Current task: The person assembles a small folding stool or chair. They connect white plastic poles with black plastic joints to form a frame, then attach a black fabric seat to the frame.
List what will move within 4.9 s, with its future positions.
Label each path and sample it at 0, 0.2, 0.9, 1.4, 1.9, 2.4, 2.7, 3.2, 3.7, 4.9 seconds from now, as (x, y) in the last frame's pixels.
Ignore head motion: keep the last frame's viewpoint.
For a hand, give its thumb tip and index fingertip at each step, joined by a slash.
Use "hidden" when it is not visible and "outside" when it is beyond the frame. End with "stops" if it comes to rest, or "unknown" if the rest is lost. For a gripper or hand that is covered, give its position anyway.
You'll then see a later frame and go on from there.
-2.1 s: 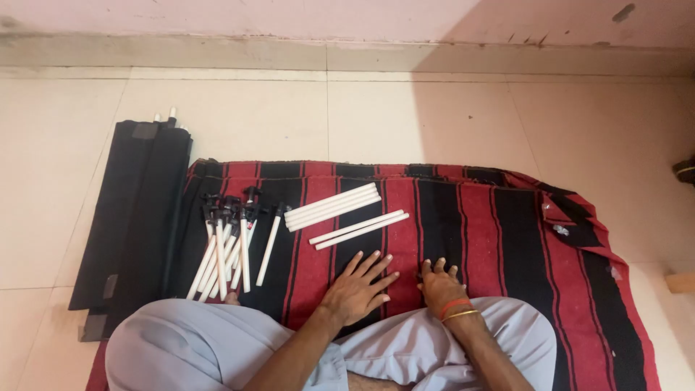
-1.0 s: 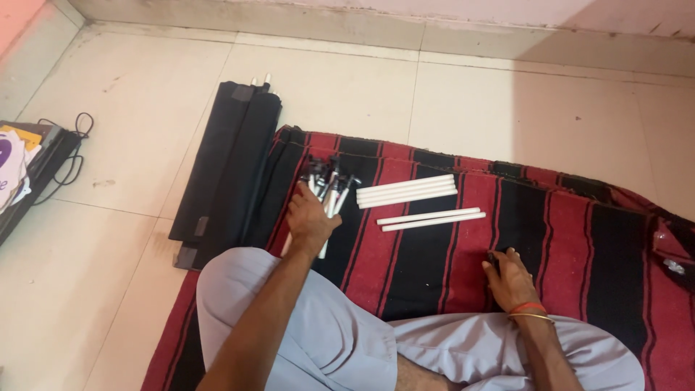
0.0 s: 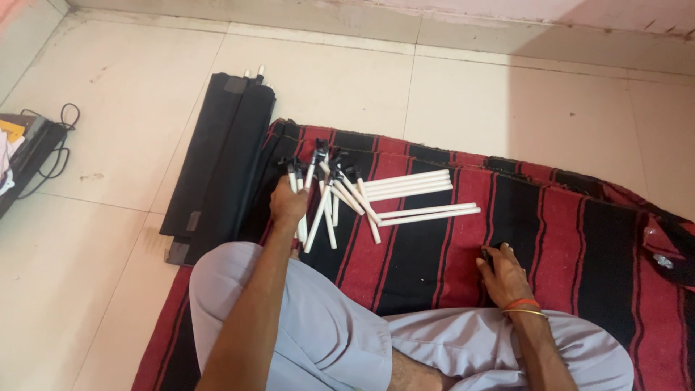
bunch of white poles with black joints: (319, 198) (318, 198) (312, 193) (308, 195) (302, 194) (301, 198) stops
black plastic joint: hidden hidden hidden (490, 245) (436, 248) (435, 250) (427, 249) stops
white pole with black joint: (318, 217) (318, 217) (318, 217) (318, 217) (318, 217) (359, 246) (360, 223) (341, 225) (344, 211) (332, 209)
left hand: (308, 188)/(295, 180) (318, 183)/(286, 170) (306, 183)/(279, 166) (335, 203)/(343, 178) (327, 209)/(322, 190) (368, 254)/(368, 224) (362, 228)/(360, 221) (390, 238)/(363, 234) (388, 244)/(379, 230) (295, 190)/(280, 176)
right hand: (481, 257)/(487, 247) (480, 257)/(486, 246) (479, 257)/(486, 246) (483, 248)/(489, 235) (427, 248)/(431, 239) (424, 251)/(422, 246) stops

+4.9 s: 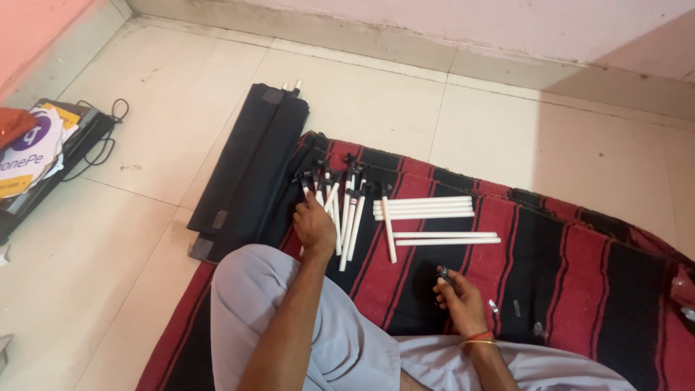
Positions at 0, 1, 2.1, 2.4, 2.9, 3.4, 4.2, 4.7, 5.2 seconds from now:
bunch of white poles with black joints: (331, 213) (336, 204) (338, 208) (339, 208) (353, 212) (358, 211) stops
white pole with black joint: hidden hidden hidden hidden hidden hidden (388, 220) (395, 223) (406, 256)
left hand: (320, 204)/(307, 189) (354, 214)/(317, 202) (338, 206)/(322, 196) (336, 213)/(313, 191) (349, 217)/(340, 197) (348, 206)/(345, 195) (360, 225)/(339, 207) (373, 236)/(370, 222) (363, 231)/(357, 218)
right hand: (441, 280)/(438, 269) (440, 281)/(437, 270) (440, 281)/(438, 271) (441, 281)/(438, 269) (439, 278)/(444, 260) (449, 272)/(437, 266) (445, 276)/(441, 268) (464, 267)/(454, 273) (464, 269)/(451, 269)

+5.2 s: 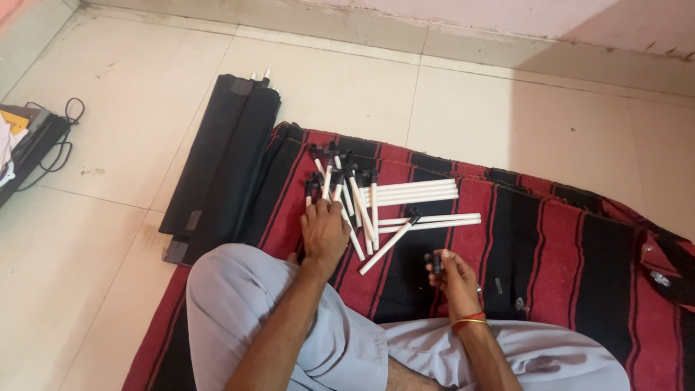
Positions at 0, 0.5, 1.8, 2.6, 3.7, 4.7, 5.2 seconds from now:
black fabric seat bundle with rods: (219, 167) (219, 167) (219, 167) (219, 167) (215, 162) (237, 164) (172, 140)
black plastic joint: (435, 263) (442, 257) hidden (442, 241) stops
long white pole: (430, 225) (430, 225) (427, 223) (404, 240) stops
white pole with black joint: (389, 244) (389, 244) (369, 242) (365, 247) stops
left hand: (344, 222)/(337, 210) (329, 212)/(331, 203) (372, 239)/(371, 222) (385, 250)/(391, 222) (201, 198)/(194, 190) (230, 205)/(201, 186) (154, 175)/(159, 162)
right hand: (447, 253)/(433, 254) (452, 255)/(452, 244) (412, 219)/(408, 215) (409, 239)/(417, 223) (396, 254)/(413, 239) stops

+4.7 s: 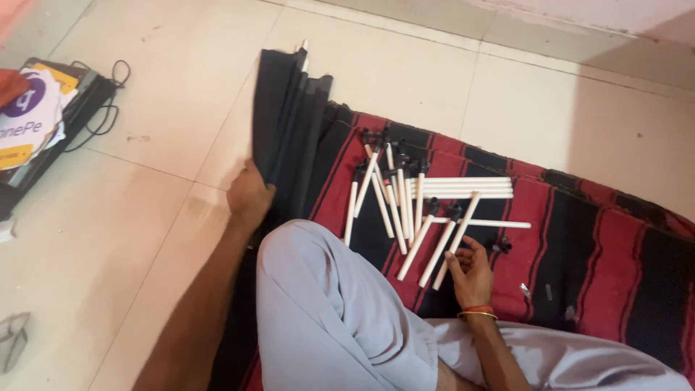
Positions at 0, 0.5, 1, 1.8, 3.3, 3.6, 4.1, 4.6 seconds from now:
black fabric seat bundle with rods: (287, 147) (239, 118) (250, 122) (273, 130) (297, 152) stops
black plastic joint: (502, 247) (502, 247) (502, 247) (502, 247) (468, 282) hidden hidden hidden
long white pole: (456, 241) (456, 243) (455, 243) (455, 244) (442, 248) (442, 248) (442, 248) (454, 254)
white pole with black joint: (417, 242) (417, 242) (417, 242) (417, 242) (417, 242) (417, 242) (422, 235) (435, 243)
white pole with black joint: (440, 249) (440, 249) (440, 249) (440, 249) (440, 249) (440, 249) (440, 249) (453, 255)
left hand: (276, 188)/(247, 166) (217, 153)/(220, 139) (229, 137)/(225, 114) (241, 137)/(232, 117) (387, 224)/(391, 194) (388, 222)/(391, 193) (424, 270)/(425, 251) (440, 273)/(438, 254)
right hand: (448, 255)/(465, 240) (448, 256)/(465, 242) (447, 256)/(463, 242) (446, 256)/(462, 242) (476, 284)/(473, 287) (575, 259)/(544, 247) (464, 266)/(460, 258) (438, 274)/(449, 250)

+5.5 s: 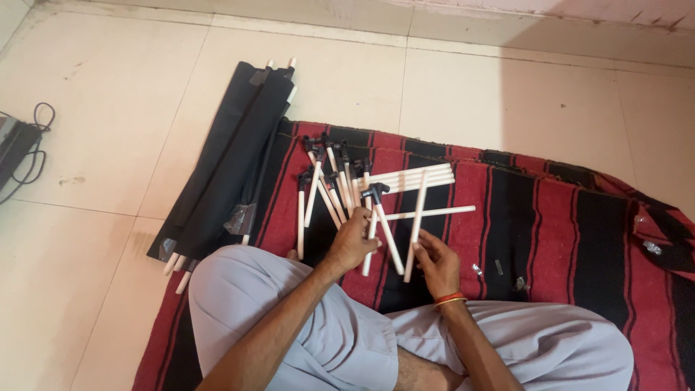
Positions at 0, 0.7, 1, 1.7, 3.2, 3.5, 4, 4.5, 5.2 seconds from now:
long white pole: (416, 226) (397, 232) (398, 232) (401, 234) (458, 255) (468, 251) (445, 214) (430, 216) (413, 178)
white pole with black joint: (388, 230) (349, 208) (341, 199) (362, 191) (363, 223) (369, 231) (359, 266) (348, 275) (355, 255)
left hand: (378, 242)/(371, 220) (339, 204)/(336, 178) (322, 202)/(309, 160) (358, 199)/(357, 169) (362, 188)/(386, 201) (372, 200)/(391, 198) (373, 194)/(409, 235) (348, 189)/(394, 235) (342, 178)/(379, 212)
right hand: (416, 246)/(418, 233) (404, 253)/(405, 244) (401, 256)/(407, 240) (405, 257)/(409, 239) (418, 225)/(418, 212) (429, 226)/(426, 215) (431, 218)/(426, 212) (414, 219)/(409, 217) (401, 208)/(392, 206)

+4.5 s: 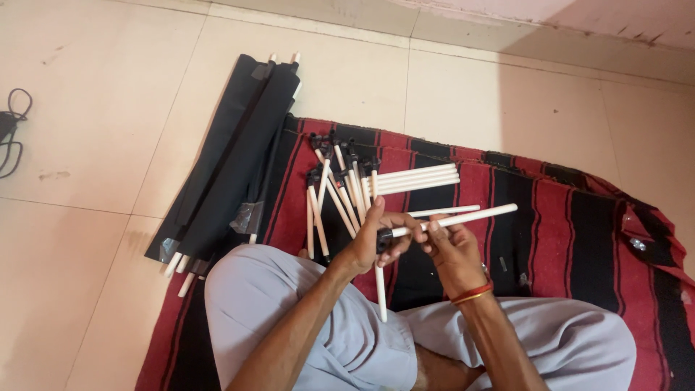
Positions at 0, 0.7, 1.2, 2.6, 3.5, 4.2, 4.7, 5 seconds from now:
long white pole: (454, 220) (438, 183) (373, 132) (442, 163) (374, 108) (295, 110) (294, 110) (329, 109)
long white pole: (432, 213) (435, 213) (445, 246) (423, 297) (421, 316) (422, 229) stops
white pole with black joint: (375, 190) (375, 190) (375, 190) (375, 190) (375, 190) (369, 191) (381, 204) (398, 206)
white pole with black joint: (380, 280) (384, 259) (367, 220) (372, 230) (354, 197) (315, 202) (316, 199) (334, 201)
left hand: (374, 193)/(419, 239) (366, 182)/(402, 216) (340, 166)/(371, 162) (380, 200)/(405, 182) (334, 168)/(349, 144) (288, 167)/(298, 139) (287, 162)/(300, 137) (312, 166)/(323, 140)
right hand: (435, 223)/(428, 221) (418, 212)/(408, 210) (418, 233)/(419, 226) (398, 255)/(381, 248) (400, 273)/(378, 265) (361, 221)/(359, 206) (388, 202)/(383, 191) (406, 206)/(403, 189)

